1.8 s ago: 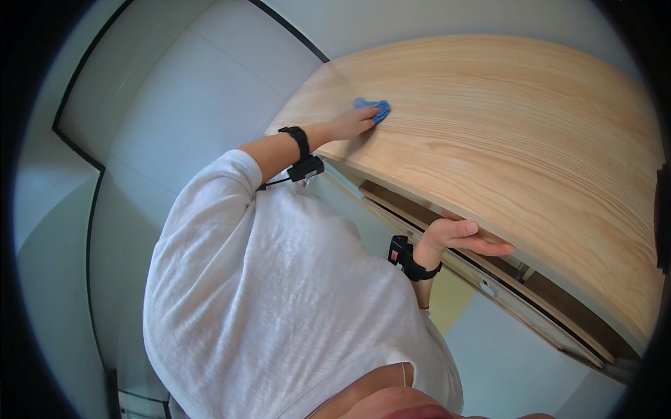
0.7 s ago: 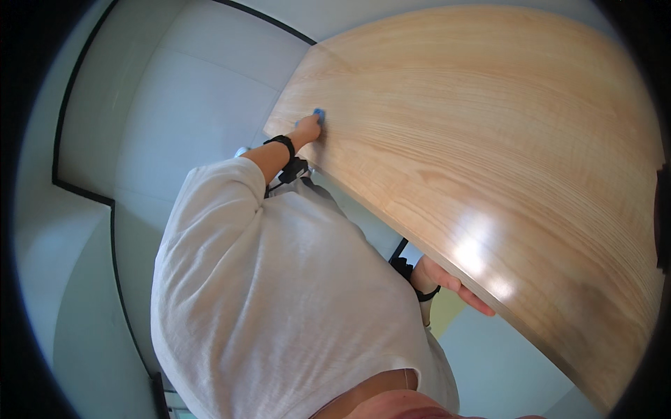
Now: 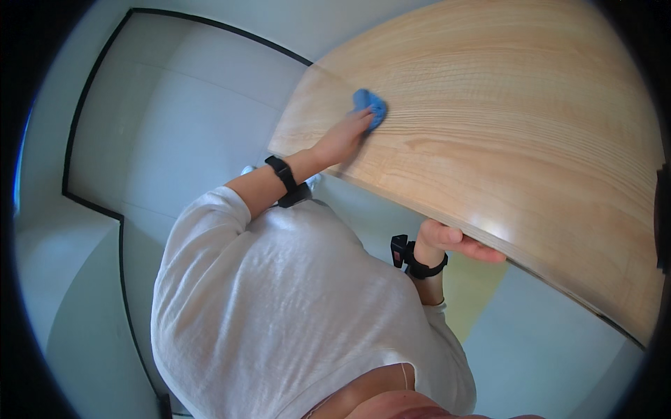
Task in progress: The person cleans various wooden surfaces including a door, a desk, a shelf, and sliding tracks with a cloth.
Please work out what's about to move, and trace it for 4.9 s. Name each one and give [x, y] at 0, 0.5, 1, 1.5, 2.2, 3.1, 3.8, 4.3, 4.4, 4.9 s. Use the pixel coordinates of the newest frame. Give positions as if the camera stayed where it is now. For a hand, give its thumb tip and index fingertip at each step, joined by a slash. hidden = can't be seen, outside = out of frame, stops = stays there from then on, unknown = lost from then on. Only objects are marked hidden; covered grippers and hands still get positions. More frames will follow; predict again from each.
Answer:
blue cleaning cloth: [370, 108] [399, 138] [404, 139] [364, 226] [554, 256] [457, 159] [588, 142] [569, 193] [566, 210] [557, 231]
left hand: [359, 132]/[374, 118] [380, 158]/[405, 143] [370, 167]/[397, 153] [324, 223]/[336, 196] [276, 215]/[266, 181] [237, 218]/[225, 194] [247, 195]/[240, 173] [279, 177]/[278, 155] [294, 175]/[295, 154] [398, 196]/[397, 178]
right hand: [457, 231]/[510, 254] [446, 218]/[497, 236] [425, 193]/[462, 190] [388, 244]/[395, 212] [511, 277]/[553, 239] [442, 172]/[446, 167] [569, 137]/[588, 131] [556, 184]/[569, 187] [559, 200]/[567, 200] [552, 229]/[557, 224]

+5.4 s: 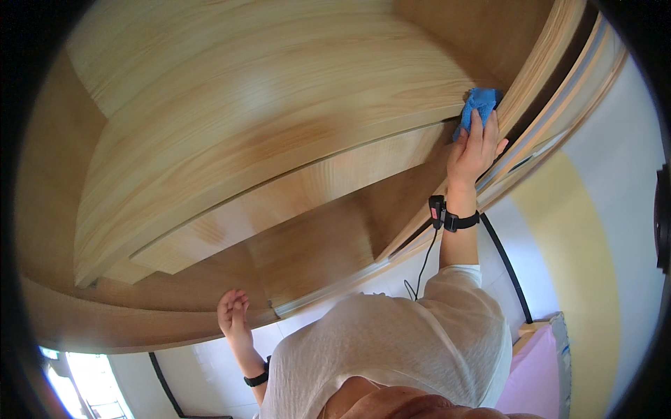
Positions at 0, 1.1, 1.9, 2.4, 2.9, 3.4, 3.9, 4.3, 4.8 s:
blue cleaning cloth: [478, 109] [504, 99] [454, 92] [448, 113] [360, 131] [187, 200] [187, 242] [307, 185] [426, 142]
left hand: [236, 303]/[232, 291] [233, 294]/[231, 283] [254, 286]/[252, 274] [251, 303]/[251, 292] [249, 304]/[249, 292] [252, 321]/[250, 311] [252, 325]/[251, 315] [266, 307]/[266, 297] [258, 266]/[241, 252]
right hand: [467, 127]/[475, 110] [487, 107]/[507, 92] [418, 121]/[436, 82] [432, 128]/[436, 102] [343, 155]/[338, 132] [172, 223]/[153, 219] [197, 279]/[176, 275] [307, 205]/[294, 191] [404, 152]/[427, 128]

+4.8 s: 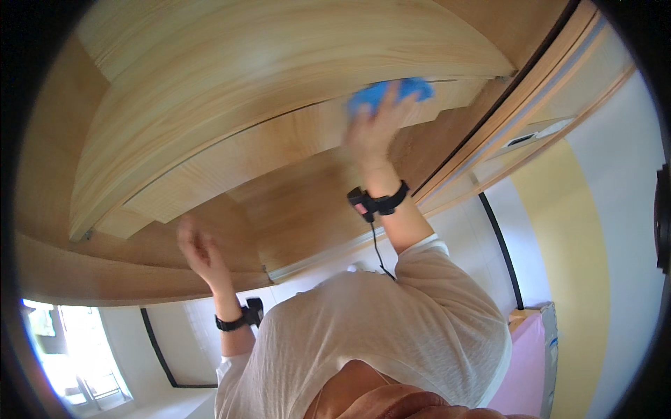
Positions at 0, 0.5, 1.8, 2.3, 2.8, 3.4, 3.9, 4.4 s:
blue cleaning cloth: [390, 94] [457, 84] [452, 97] [341, 111] [240, 145] [189, 171] [211, 191] [255, 223]
left hand: [208, 236]/[193, 221] [218, 181]/[167, 179] [203, 187]/[155, 187] [221, 196]/[183, 184] [234, 229]/[213, 212] [239, 261]/[218, 248] [246, 269]/[238, 254] [246, 241]/[247, 230]
right hand: [363, 106]/[392, 79] [445, 87]/[470, 73] [451, 104]/[455, 88] [323, 127]/[326, 97] [237, 168]/[211, 157] [197, 193]/[173, 187] [217, 209]/[200, 208] [261, 178]/[235, 203]

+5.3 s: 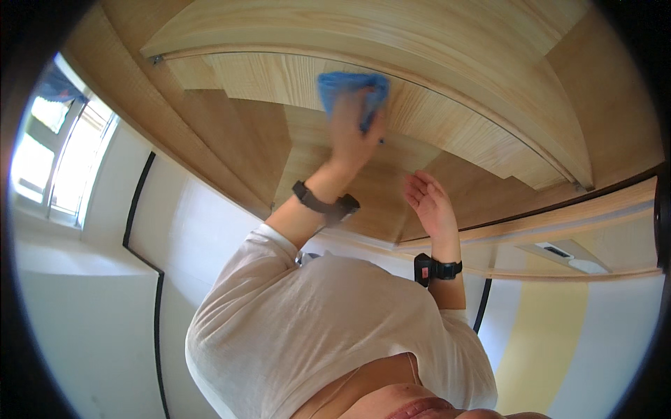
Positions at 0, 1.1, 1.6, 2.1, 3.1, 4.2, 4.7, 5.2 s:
blue cleaning cloth: [353, 95] [366, 100] [394, 138] [521, 214] [566, 185] [542, 193] [574, 179] [569, 186]
left hand: [380, 113]/[372, 92] [375, 119]/[378, 102] [388, 121]/[399, 101] [423, 124]/[431, 112] [398, 80]/[399, 66] [405, 77]/[410, 67] [393, 72]/[399, 63] [390, 72]/[396, 62]
right hand: [431, 185]/[418, 173] [438, 189]/[429, 177] [445, 185]/[431, 157] [532, 218]/[532, 204] [556, 180]/[565, 182] [539, 187]/[546, 186] [560, 179]/[576, 179] [556, 188]/[571, 186]

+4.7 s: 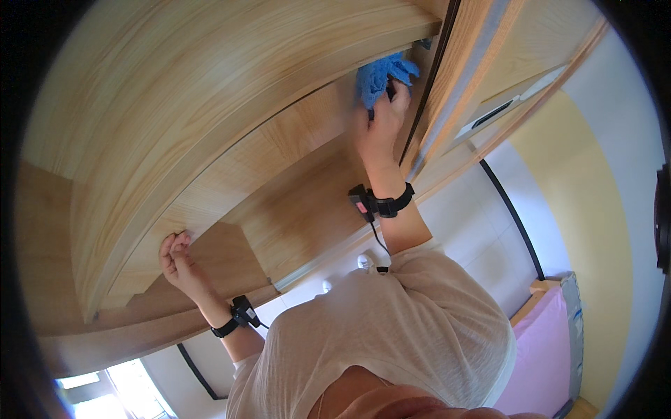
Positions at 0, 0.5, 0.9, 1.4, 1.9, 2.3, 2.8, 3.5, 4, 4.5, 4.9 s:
blue cleaning cloth: [384, 76] [393, 87] [353, 124] [322, 131] [364, 118] [357, 122] [338, 129] [353, 118] [314, 139] [275, 229] [180, 301]
left hand: [175, 247]/[171, 236] [175, 247]/[170, 236] [191, 251]/[192, 245] [198, 260]/[197, 254] [206, 268]/[205, 262] [208, 265]/[208, 258] [209, 270]/[209, 263] [214, 264]/[214, 258] [231, 258]/[230, 250] [263, 242]/[265, 223] [179, 289]/[173, 295]
right hand: [370, 100]/[385, 74] [380, 108]/[394, 83] [346, 130]/[358, 110] [316, 142]/[324, 127] [353, 120]/[364, 116] [343, 128]/[354, 120] [338, 124]/[347, 116] [345, 113]/[356, 105] [304, 139]/[315, 127] [277, 219]/[273, 214] [271, 203]/[259, 199]

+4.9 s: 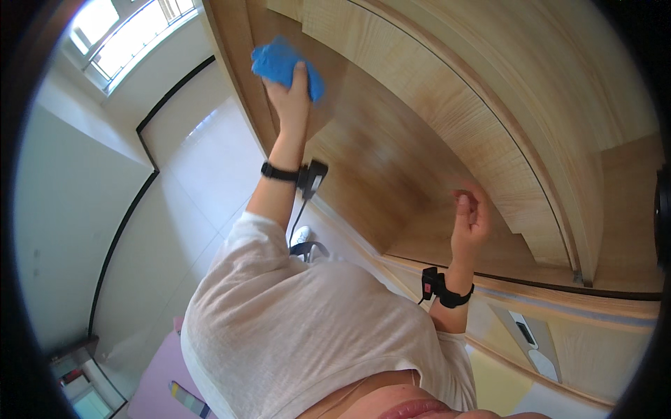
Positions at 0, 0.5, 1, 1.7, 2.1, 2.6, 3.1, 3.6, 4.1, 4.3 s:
blue cleaning cloth: [286, 69] [319, 20] [305, 28] [310, 8] [295, 5] [226, 53] [260, 84] [256, 135] [262, 127] [268, 142]
left hand: [308, 67]/[291, 57] [337, 29]/[321, 11] [305, 33]/[298, 26] [317, 18]/outside [301, 14]/outside [238, 65]/[232, 52] [258, 80]/[254, 75] [248, 132]/[246, 126] [247, 122]/[255, 119] [255, 132]/[262, 134]
right hand: [460, 198]/[463, 182] [486, 191]/[484, 179] [500, 198]/[497, 186] [508, 211]/[504, 202] [509, 211]/[505, 203] [513, 212]/[509, 202] [514, 219]/[512, 209] [511, 218]/[510, 207] [427, 221]/[426, 216] [429, 237]/[429, 232]

